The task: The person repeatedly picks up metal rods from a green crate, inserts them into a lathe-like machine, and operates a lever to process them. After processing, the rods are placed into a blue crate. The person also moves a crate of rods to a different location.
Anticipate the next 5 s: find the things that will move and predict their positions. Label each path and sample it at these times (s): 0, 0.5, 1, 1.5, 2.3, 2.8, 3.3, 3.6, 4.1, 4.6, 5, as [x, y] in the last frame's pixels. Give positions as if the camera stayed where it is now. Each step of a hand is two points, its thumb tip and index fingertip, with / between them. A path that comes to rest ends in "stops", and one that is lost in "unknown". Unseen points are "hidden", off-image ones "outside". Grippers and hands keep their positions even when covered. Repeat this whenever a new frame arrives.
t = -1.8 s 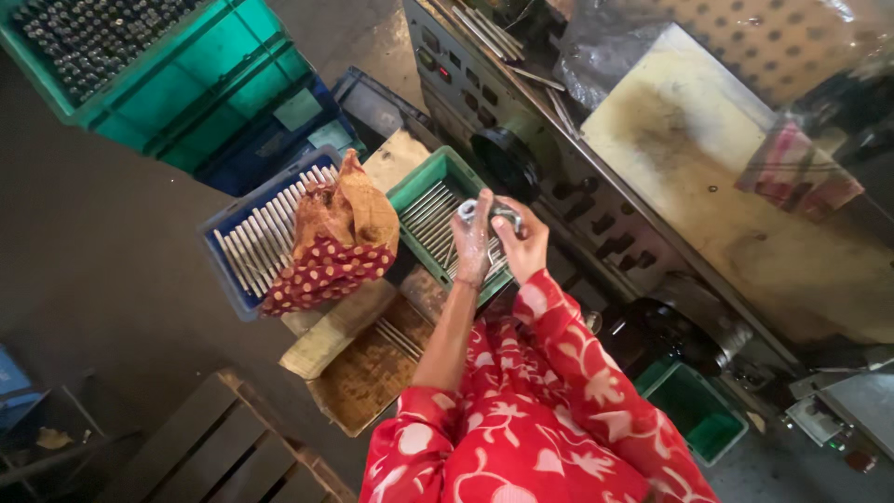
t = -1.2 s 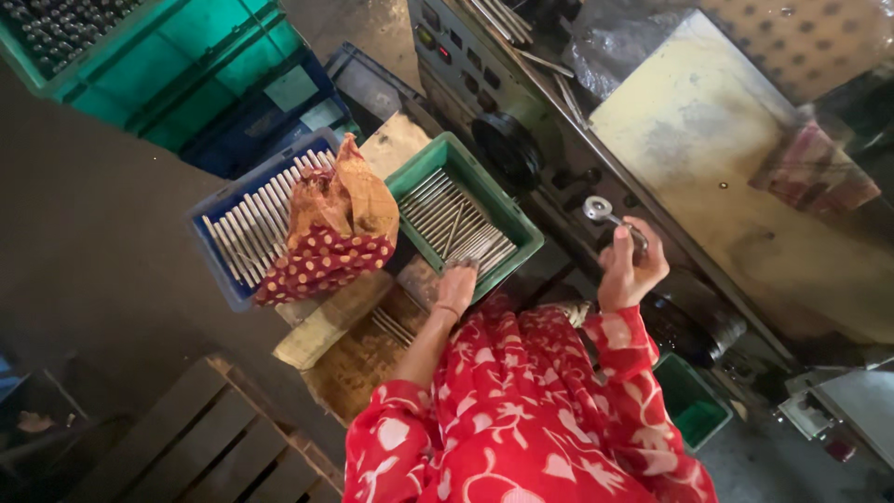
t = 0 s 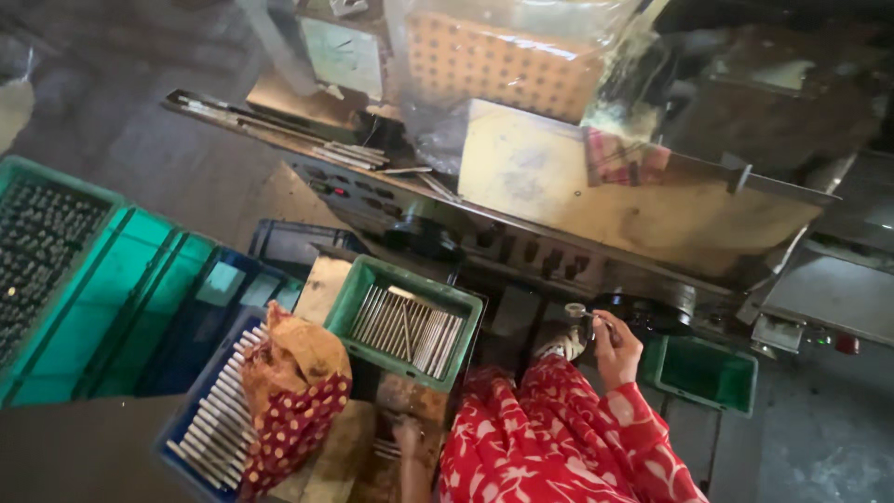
ring-shaped metal lathe dog: [576, 310] [533, 290] [543, 282] [527, 295] [553, 284] [561, 277] [550, 271] [514, 282] [429, 300] [515, 252] [573, 203]
steel rod: [397, 435] [505, 314] [532, 313] [532, 307] [554, 295] [563, 309] [545, 307] [503, 319] [436, 327] [519, 254] [584, 195]
small metal wrench: hidden hidden [562, 297] [561, 291] [579, 305] [594, 316] [589, 302] [575, 303] [623, 339] [730, 305] [829, 273]
left hand: [406, 403]/[407, 402] [509, 304]/[503, 288] [551, 297]/[546, 275] [553, 306]/[540, 288] [581, 296]/[569, 287] [584, 287]/[576, 281] [575, 278]/[565, 276] [515, 280]/[515, 283] [444, 299]/[429, 297] [525, 264]/[517, 249] [591, 218]/[581, 205]
right hand: [598, 322]/[597, 315] [561, 304]/[557, 295] [568, 304]/[571, 293] [574, 288]/[563, 314] [577, 313]/[589, 304] [597, 342]/[593, 346] [580, 323]/[591, 340] [563, 307]/[586, 317] [611, 330]/[622, 346] [631, 291]/[638, 302] [788, 255]/[759, 270]

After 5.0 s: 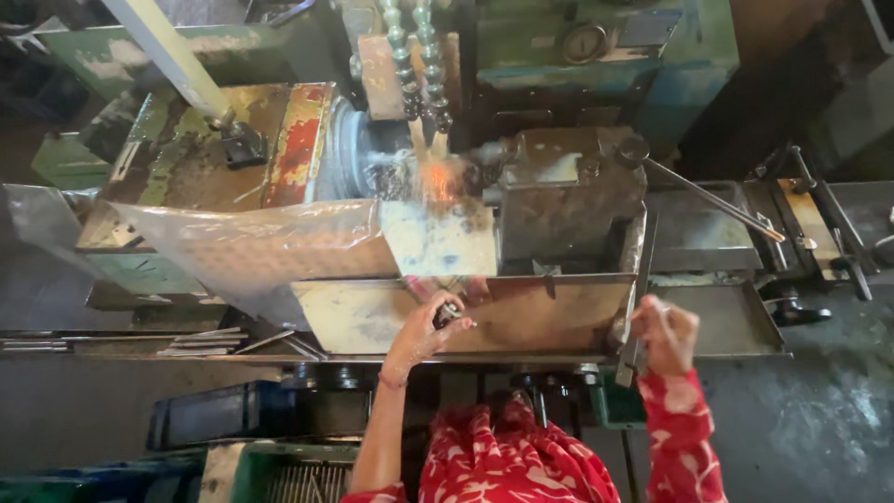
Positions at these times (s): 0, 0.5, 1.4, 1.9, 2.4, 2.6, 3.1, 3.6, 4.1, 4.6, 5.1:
ring-shaped metal lathe dog: [450, 310] [452, 281] [420, 193] [421, 196] [423, 197] [423, 199] [422, 195] [408, 163] [402, 179] [387, 185] [369, 156]
ring-shaped metal lathe dog: hidden hidden hidden hidden hidden hidden [390, 179] [403, 167] [404, 178] [393, 181] [378, 158]
steel rod: [441, 321] [449, 323] [440, 210] [442, 215] [442, 215] [443, 217] [440, 209] [440, 175] [436, 185] [421, 183] [415, 166]
long metal lever: [715, 200] [701, 206] [700, 216] [703, 220] [706, 222] [706, 222] [705, 230] [709, 223] [714, 225] [709, 236] [723, 228]
small metal wrench: [692, 291] [774, 219] [765, 229] [767, 230] [770, 230] [769, 229] [774, 241] [771, 231] [771, 231] [777, 245] hidden
left hand: [470, 321]/[459, 308] [465, 283]/[466, 281] [417, 165]/[418, 167] [421, 171]/[424, 167] [426, 171]/[425, 172] [422, 173]/[417, 173] [427, 174]/[413, 164] [440, 162]/[422, 158] [435, 170]/[414, 167] [418, 168]/[392, 169] [405, 146]/[398, 150]
right hand: [647, 298]/[633, 316] [758, 210]/[763, 221] [762, 222]/[762, 249] [771, 231]/[770, 247] [775, 232]/[772, 247] [776, 234]/[774, 251] [774, 242]/[770, 269] [783, 232]/[782, 241] [786, 232]/[788, 244] [776, 250]/[780, 272] [675, 372]/[674, 385]

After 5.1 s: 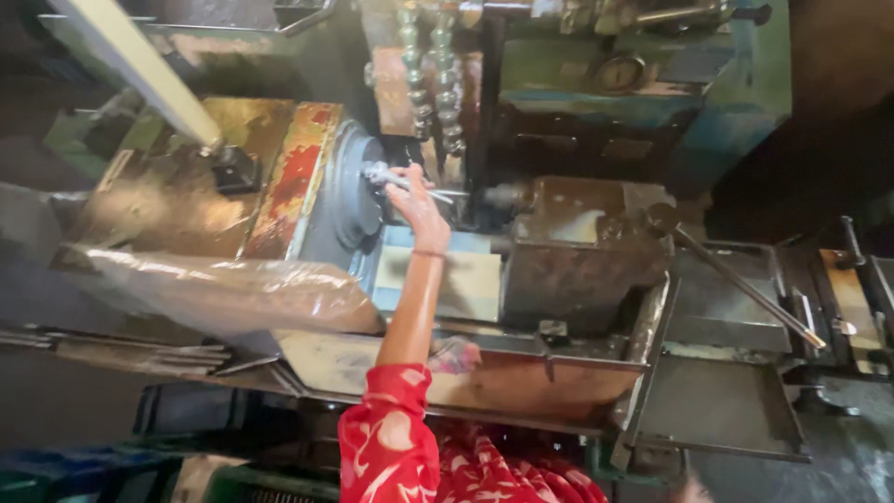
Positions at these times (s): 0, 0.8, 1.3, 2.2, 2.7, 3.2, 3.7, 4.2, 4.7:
ring-shaped metal lathe dog: [377, 173] [401, 177] hidden hidden hidden hidden hidden hidden hidden
ring-shaped metal lathe dog: [387, 176] [352, 413] [304, 490] outside outside outside [334, 459] [446, 457] [515, 471]
steel rod: [420, 190] [341, 437] outside outside outside outside outside outside outside
small metal wrench: hidden hidden [349, 452] [335, 469] [340, 487] [331, 495] hidden hidden hidden
left hand: [417, 167]/[409, 170] [367, 409]/[347, 409] [317, 461]/[322, 496] [302, 480]/outside [319, 488]/outside [306, 494]/outside [372, 471]/[369, 477] outside outside
right hand: [675, 431]/[673, 444] [498, 405]/[499, 401] [356, 439]/[353, 451] [339, 455]/[340, 468] [344, 471]/[338, 485] [336, 488]/[332, 494] [369, 449]/[368, 443] [479, 452]/[479, 441] [548, 475]/[547, 464]

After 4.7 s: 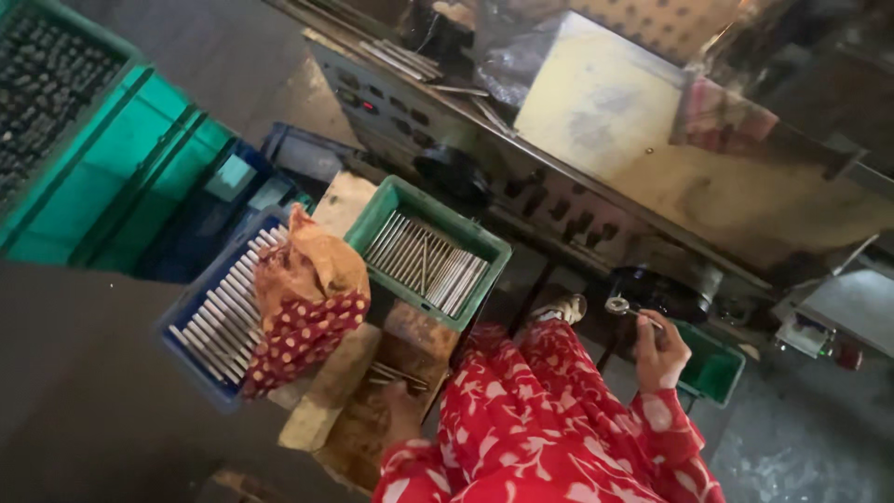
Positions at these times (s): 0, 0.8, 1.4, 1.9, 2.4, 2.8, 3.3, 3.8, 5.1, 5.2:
ring-shaped metal lathe dog: [617, 305] [548, 262] [586, 315] [591, 287] [605, 294] [601, 302] [612, 306] [610, 297] [664, 152] [684, 93]
steel rod: [395, 383] [575, 292] [633, 347] [629, 359] [655, 377] [676, 351] [691, 352] [670, 365] [736, 127] [722, 101]
small metal wrench: hidden hidden [601, 318] [617, 311] [632, 319] [630, 323] [628, 328] [625, 334] hidden hidden
left hand: [395, 372]/[391, 378] [560, 279]/[554, 252] [606, 342]/[613, 313] [615, 300]/[602, 299] [628, 308]/[614, 306] [626, 318]/[615, 307] [647, 321]/[631, 311] [627, 317]/[621, 312] [670, 178]/[668, 167] [686, 111]/[690, 110]
right hand: [644, 320]/[644, 313] [576, 288]/[574, 277] [617, 316]/[598, 316] [613, 325]/[631, 324] [616, 327]/[643, 321] [627, 337]/[653, 327] [633, 333]/[651, 329] [617, 369]/[631, 365] [828, 240]/[829, 234] outside

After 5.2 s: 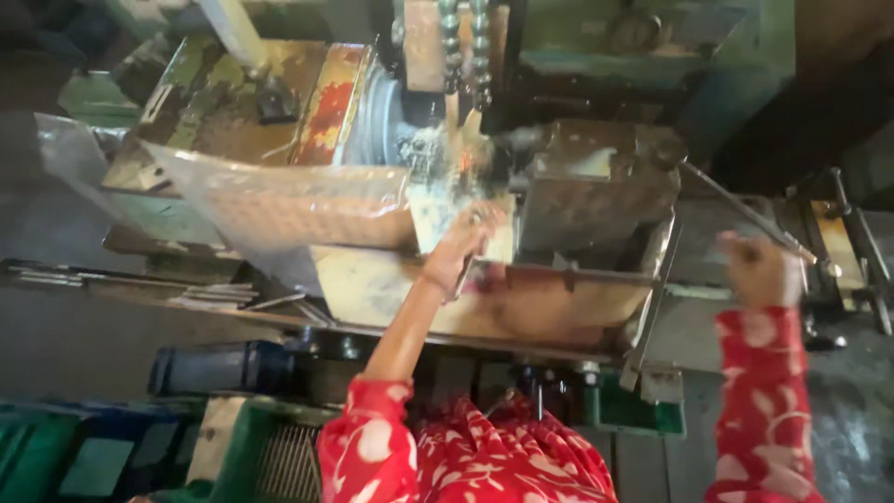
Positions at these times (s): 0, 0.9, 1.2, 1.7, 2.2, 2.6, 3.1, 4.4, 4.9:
ring-shaped metal lathe dog: hidden hidden hidden [425, 154] [432, 147] [415, 166] [409, 166] [396, 322] [339, 408]
ring-shaped metal lathe dog: [479, 218] [446, 175] [443, 175] [447, 172] [434, 145] [420, 158] [415, 159] [413, 133] hidden
steel rod: hidden hidden hidden [458, 158] [470, 146] [451, 157] [446, 157] [394, 326] [316, 442]
steel rod: [467, 261] [466, 194] [463, 193] [464, 194] [470, 159] [452, 165] [447, 162] [451, 136] hidden
long metal lever: [750, 212] [731, 223] [732, 226] [728, 232] [736, 228] [737, 228] [729, 240] [755, 215] hidden
small metal wrench: hidden [788, 248] [791, 251] [788, 255] [793, 253] [796, 252] [795, 263] hidden [373, 394]
left hand: [487, 231]/[492, 227] [450, 147]/[446, 145] [445, 148]/[441, 146] [456, 148]/[445, 149] [470, 142]/[450, 136] [451, 151]/[422, 148] [439, 150]/[414, 150] [418, 317]/[405, 327] [352, 390]/[355, 414]
right hand: [722, 234]/[738, 251] [796, 241]/[794, 260] [802, 246]/[797, 263] [800, 252]/[793, 268] [816, 249]/[813, 260] [820, 248]/[812, 264] [796, 270]/[789, 288] [640, 380]/[629, 380] [379, 380]/[380, 396]

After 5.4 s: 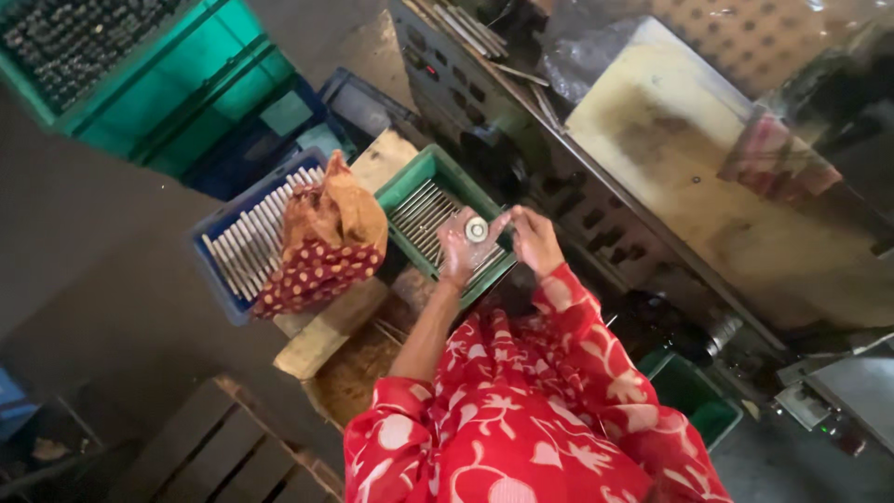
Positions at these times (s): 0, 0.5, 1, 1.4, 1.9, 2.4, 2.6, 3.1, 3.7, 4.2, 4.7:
ring-shaped metal lathe dog: [476, 229] [460, 210] [582, 205] [623, 274] [656, 331] [580, 302] [548, 271] [527, 266] [526, 252] [531, 253] [532, 256]
steel rod: [474, 236] [451, 225] [479, 268] [481, 271] [481, 271] [481, 271] [481, 271] [481, 271] hidden hidden hidden
steel rod: [391, 337] [391, 337] [391, 337] [391, 337] [400, 340] [429, 303] [480, 281] [519, 287] [497, 304] [530, 279] [537, 283]
small metal wrench: [510, 222] [506, 218] [626, 237] hidden hidden hidden hidden hidden [550, 279] hidden hidden
left hand: [505, 214]/[481, 227] [486, 191]/[475, 217] [485, 269]/[490, 260] [448, 282]/[446, 284] [418, 337]/[412, 343] [442, 307]/[449, 309] [491, 272]/[495, 278] [540, 281]/[536, 257] [545, 268]/[535, 263] [558, 272]/[550, 258] [558, 274]/[550, 262]
right hand: [520, 205]/[506, 216] [490, 218]/[500, 198] [615, 227]/[613, 215] [648, 297]/[649, 291] [680, 351]/[680, 346] [602, 321]/[606, 311] [572, 292]/[576, 281] [565, 280]/[548, 280] [539, 286]/[557, 283] [547, 282]/[565, 275] [549, 286]/[561, 279]

